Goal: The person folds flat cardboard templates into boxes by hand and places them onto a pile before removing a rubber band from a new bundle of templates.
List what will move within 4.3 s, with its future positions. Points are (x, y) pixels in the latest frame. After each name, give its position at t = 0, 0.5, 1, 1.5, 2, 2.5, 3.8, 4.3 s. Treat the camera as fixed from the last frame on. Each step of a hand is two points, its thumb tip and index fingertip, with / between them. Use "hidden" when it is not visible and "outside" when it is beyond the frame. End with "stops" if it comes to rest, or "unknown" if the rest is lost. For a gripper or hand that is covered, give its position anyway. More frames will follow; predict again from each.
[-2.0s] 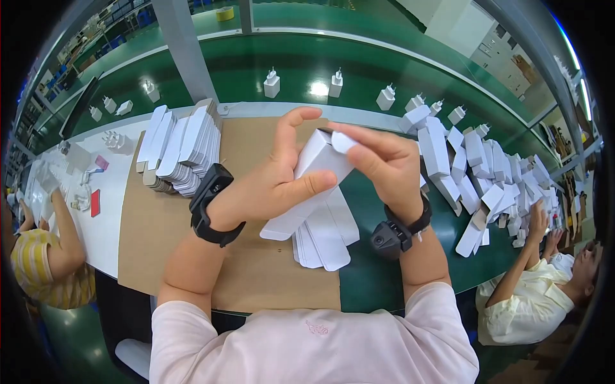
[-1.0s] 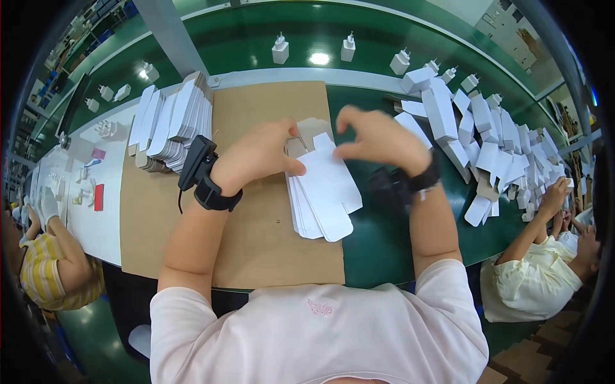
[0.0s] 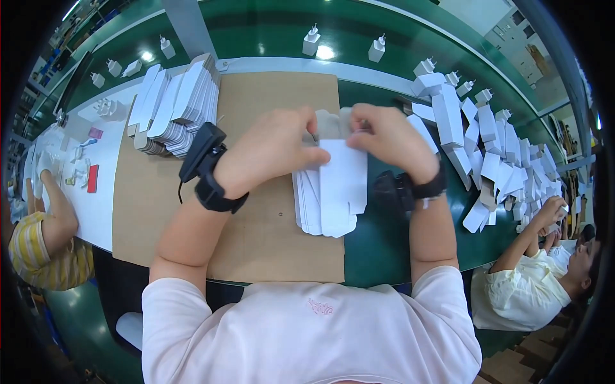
white cardboard box: (342, 178) (341, 151) (340, 148) (336, 147) (328, 146) (476, 139) (461, 176) (461, 176)
white cardboard box: hidden hidden hidden hidden hidden (333, 180) (329, 138) (339, 156)
left hand: (320, 158)/(307, 134) (374, 187)/(360, 112) (367, 156)/(340, 91) (351, 122)/(334, 81) (352, 156)/(333, 80) (322, 129)/(299, 87) (309, 123)/(299, 111) (339, 167)/(337, 106)
right hand: (356, 139)/(365, 131) (370, 114)/(389, 110) (374, 153)/(375, 132) (380, 106)/(353, 113) (373, 112)/(352, 88) (498, 94)/(488, 80) (345, 130)/(347, 96) (373, 125)/(388, 121)

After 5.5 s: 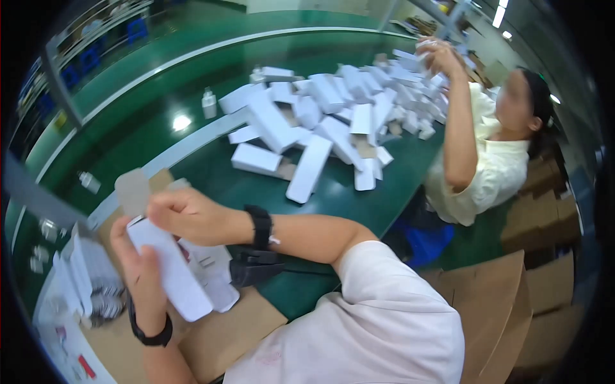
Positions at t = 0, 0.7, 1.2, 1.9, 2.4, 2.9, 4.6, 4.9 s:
white cardboard box: (168, 264) (169, 271) (169, 270) (160, 281) (327, 134) hidden hidden hidden
white cardboard box: hidden hidden hidden hidden (184, 246) (182, 245) (157, 254) (141, 266)
left hand: (146, 245)/(135, 216) (162, 262)/(123, 207) (167, 260)/(128, 209) (144, 252)/(122, 209) (171, 257)/(137, 232) (175, 254)/(157, 242) (169, 254)/(156, 247) (161, 259)/(118, 223)
right hand: (151, 219)/(160, 231) (156, 225)/(140, 218) (155, 225)/(132, 213) (147, 243)/(128, 229) (360, 67)/(354, 62) (184, 216)/(178, 193) (162, 253)/(152, 220) (152, 250)/(140, 217)

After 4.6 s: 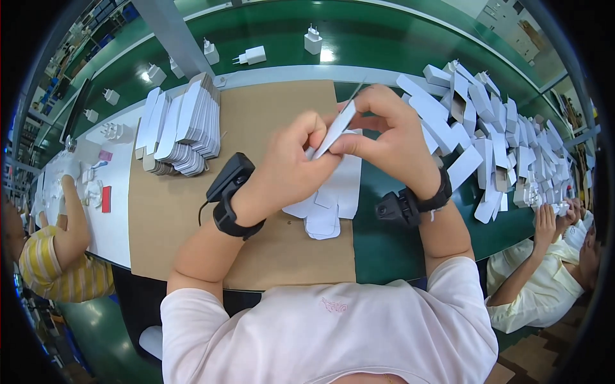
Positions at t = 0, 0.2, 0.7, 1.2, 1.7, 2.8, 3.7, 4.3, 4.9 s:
white cardboard box: (332, 139) (325, 137) (322, 163) (316, 161) (482, 124) hidden hidden hidden hidden
white cardboard box: hidden hidden hidden hidden (322, 171) (330, 134) (344, 156) (323, 177) (324, 168)
left hand: (335, 147)/(326, 133) (352, 144)/(314, 87) (331, 122)/(325, 105) (342, 137)/(313, 89) (324, 146)/(309, 113) (335, 131)/(315, 131) (368, 191)/(345, 104) (334, 149)/(312, 114) (341, 151)/(305, 88)
right hand: (337, 142)/(346, 108) (345, 132)/(347, 98) (360, 122)/(352, 111) (346, 123)/(331, 100) (502, 86)/(500, 81) (343, 146)/(349, 120) (358, 172)/(361, 158) (335, 132)/(325, 130) (344, 117)/(322, 99)

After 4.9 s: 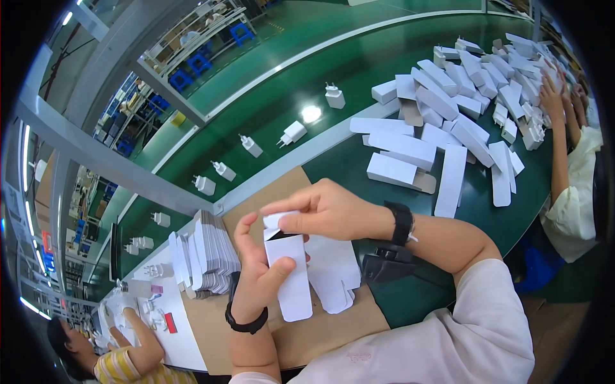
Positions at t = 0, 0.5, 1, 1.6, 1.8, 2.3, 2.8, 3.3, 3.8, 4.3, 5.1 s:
white cardboard box: (289, 272) (299, 273) (419, 109) hidden hidden hidden hidden hidden hidden hidden hidden
white cardboard box: hidden hidden (266, 281) (275, 293) (273, 286) (225, 245) (255, 272) (166, 312) (170, 312) (299, 209) hidden
left hand: (290, 258)/(254, 212) (294, 250)/(251, 210) outside/(100, 362) (164, 383)/(145, 355) (155, 330)/(154, 308) (257, 247)/(259, 239) (249, 251)/(215, 230) (251, 255)/(233, 223) (256, 269)/(224, 222) (276, 257)/(251, 227) (286, 269)/(276, 243)
right hand: (282, 228)/(263, 220) (293, 240)/(276, 222) (413, 67)/(404, 62) (324, 231)/(313, 199) (314, 219)/(312, 200) (268, 212)/(253, 196) (250, 266)/(259, 236) (244, 232)/(242, 225) (252, 237)/(239, 225) (346, 112)/(340, 101) (299, 236)/(296, 224)

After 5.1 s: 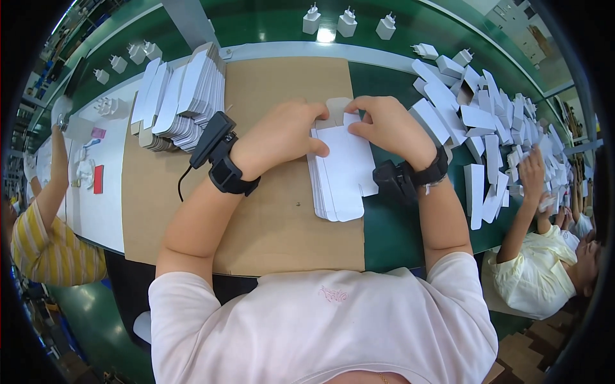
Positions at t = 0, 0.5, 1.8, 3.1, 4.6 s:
white cardboard box: (344, 165) (361, 133) (338, 134) hidden hidden
white cardboard box: hidden hidden hidden (336, 161) (319, 116)
left hand: (321, 151)/(324, 117) (357, 166)/(366, 120) (338, 117)/(322, 74) (316, 133)/(306, 89) (332, 94)/(305, 49)
right hand: (355, 126)/(359, 112) (390, 96)/(404, 94) (362, 83)/(342, 94) (470, 73)/(467, 59) (348, 87)/(344, 58)

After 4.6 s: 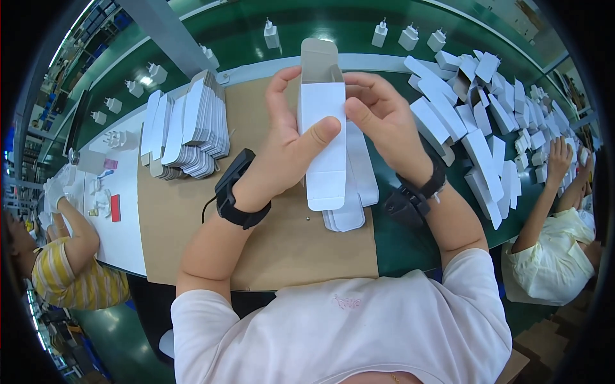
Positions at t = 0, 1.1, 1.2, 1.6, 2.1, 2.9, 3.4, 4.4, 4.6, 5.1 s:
white cardboard box: (324, 139) (324, 151) (324, 152) (324, 156) (513, 134) hidden hidden hidden hidden hidden
white cardboard box: (352, 178) (352, 178) (352, 178) (352, 178) (352, 178) (337, 155) (312, 144) (312, 162) (311, 164) hidden
left hand: (334, 116)/(304, 72) (347, 143)/(316, 86) (348, 142)/(316, 87) (349, 142)/(316, 85) (325, 163)/(316, 109) (337, 148)/(320, 138) (346, 150)/(328, 108) (335, 146)/(316, 92) (335, 139)/(314, 91) (321, 165)/(315, 116)
right hand: (349, 106)/(342, 75) (360, 107)/(344, 88) (361, 108)/(345, 90) (359, 106)/(345, 102) (531, 91)/(528, 82) (370, 109)/(355, 80) (349, 124)/(365, 115) (355, 106)/(339, 92) (349, 114)/(337, 104) (378, 116)/(381, 95)

